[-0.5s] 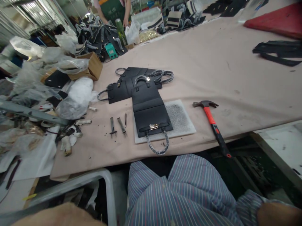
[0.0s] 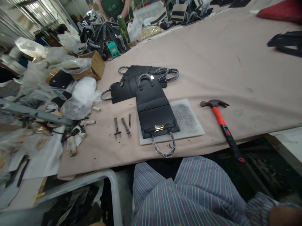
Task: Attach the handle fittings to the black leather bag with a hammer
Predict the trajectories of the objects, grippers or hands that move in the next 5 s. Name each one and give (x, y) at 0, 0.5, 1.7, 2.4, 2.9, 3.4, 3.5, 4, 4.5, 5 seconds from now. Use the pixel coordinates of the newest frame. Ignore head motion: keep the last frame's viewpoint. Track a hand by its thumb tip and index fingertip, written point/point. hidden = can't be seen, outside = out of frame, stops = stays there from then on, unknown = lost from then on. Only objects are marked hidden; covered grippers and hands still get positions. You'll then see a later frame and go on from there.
metal punch with white tape: (117, 127) (117, 127) (115, 125) (118, 129) (132, 134) (123, 133) (125, 131) (134, 132) (136, 131) (135, 135)

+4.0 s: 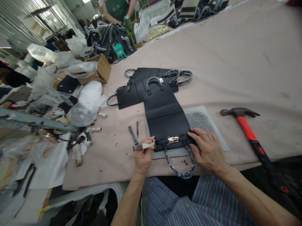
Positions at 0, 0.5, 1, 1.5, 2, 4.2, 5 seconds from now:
red and black claw hammer: (252, 139) (252, 139) (252, 139) (252, 139) (252, 139) (246, 142) (241, 120)
metal punch with white tape: (144, 146) (147, 145) (145, 150) (149, 145) (154, 141) (154, 140) (156, 139)
left hand: (153, 146)/(152, 143) (155, 145)/(154, 142) (153, 147)/(153, 145) (155, 144)/(156, 142) (158, 143)/(160, 142) stops
right hand: (191, 143)/(187, 134) (191, 143)/(187, 134) (191, 143)/(187, 134) (191, 143)/(187, 134) (191, 143)/(187, 134) (238, 142)/(242, 144) (237, 171)/(239, 165)

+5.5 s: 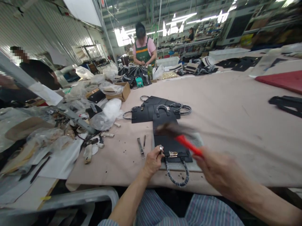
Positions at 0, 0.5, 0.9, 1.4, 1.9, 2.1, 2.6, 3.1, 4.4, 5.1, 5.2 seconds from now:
red and black claw hammer: (193, 149) (223, 158) (239, 163) stops
metal punch with white tape: (161, 150) (160, 151) (158, 152) (152, 145) (150, 146) (168, 148) (178, 150) (180, 151) (179, 150) (174, 146) (175, 147)
left hand: (161, 155)/(164, 153) (161, 154)/(164, 152) (161, 154)/(163, 152) (158, 148)/(159, 147) (158, 148)/(158, 147) (175, 150)/(175, 148) (185, 152)/(185, 150) (186, 152)/(186, 150) (184, 152)/(185, 150) (181, 149)/(181, 148) (181, 149)/(181, 148)

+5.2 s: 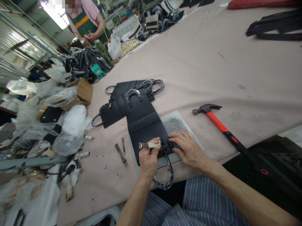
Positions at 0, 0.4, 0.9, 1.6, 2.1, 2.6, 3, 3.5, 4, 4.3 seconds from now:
black leather bag panel with handles: (145, 126) (145, 126) (145, 126) (147, 133) (148, 133) (147, 134) (146, 133) stops
metal punch with white tape: (151, 146) (151, 145) (152, 144) (152, 146) (151, 145) (152, 142) (151, 142) (148, 139) (147, 143) (148, 147)
right hand: (174, 147)/(169, 143) (175, 147)/(169, 143) (174, 147)/(169, 143) (184, 165)/(180, 158) (175, 168)/(177, 167) (170, 166)/(173, 167) (167, 164)/(172, 168) (166, 161)/(169, 164) stops

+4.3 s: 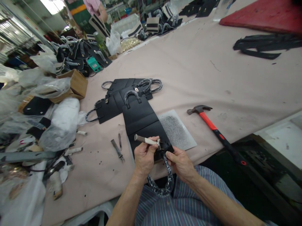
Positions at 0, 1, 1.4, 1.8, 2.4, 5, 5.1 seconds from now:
red and black claw hammer: (214, 129) (214, 129) (214, 129) (214, 129) (214, 129) (205, 122) (202, 122)
metal punch with white tape: (147, 141) (154, 144) (156, 143) (159, 151) (161, 150) stops
left hand: (156, 143)/(157, 139) (159, 146)/(163, 144) (159, 146)/(162, 145) (161, 150)/(163, 147) stops
right hand: (165, 152)/(165, 155) (164, 152)/(165, 157) (165, 153)/(166, 159) (170, 155)/(172, 164) (212, 139)/(211, 134) (204, 123)/(205, 128) (197, 125)/(194, 120)

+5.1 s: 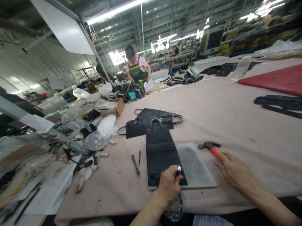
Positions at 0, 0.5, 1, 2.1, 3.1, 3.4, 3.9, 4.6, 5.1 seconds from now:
red and black claw hammer: (223, 161) (228, 166) stops
metal punch with white tape: (179, 171) (173, 168) (120, 160) (120, 163) stops
two-pronged steel punch: (135, 165) (135, 165) (135, 165) (135, 165) (135, 165) (135, 165) (136, 165) (138, 163) (152, 173)
left hand: (179, 177)/(182, 174) (175, 168)/(177, 168) (121, 164)/(119, 163) (155, 182)/(157, 184) (156, 188)/(162, 178) (157, 191)/(162, 178) (137, 165)/(133, 170) (143, 164)/(141, 165) (158, 173)/(158, 169)
right hand: (216, 162)/(214, 158) (183, 180)/(176, 167) (183, 180)/(176, 169) (178, 180)/(176, 183) (190, 185)/(175, 167) (188, 184)/(176, 169) (189, 185)/(177, 167) (192, 189)/(175, 167) (193, 189)/(174, 168)

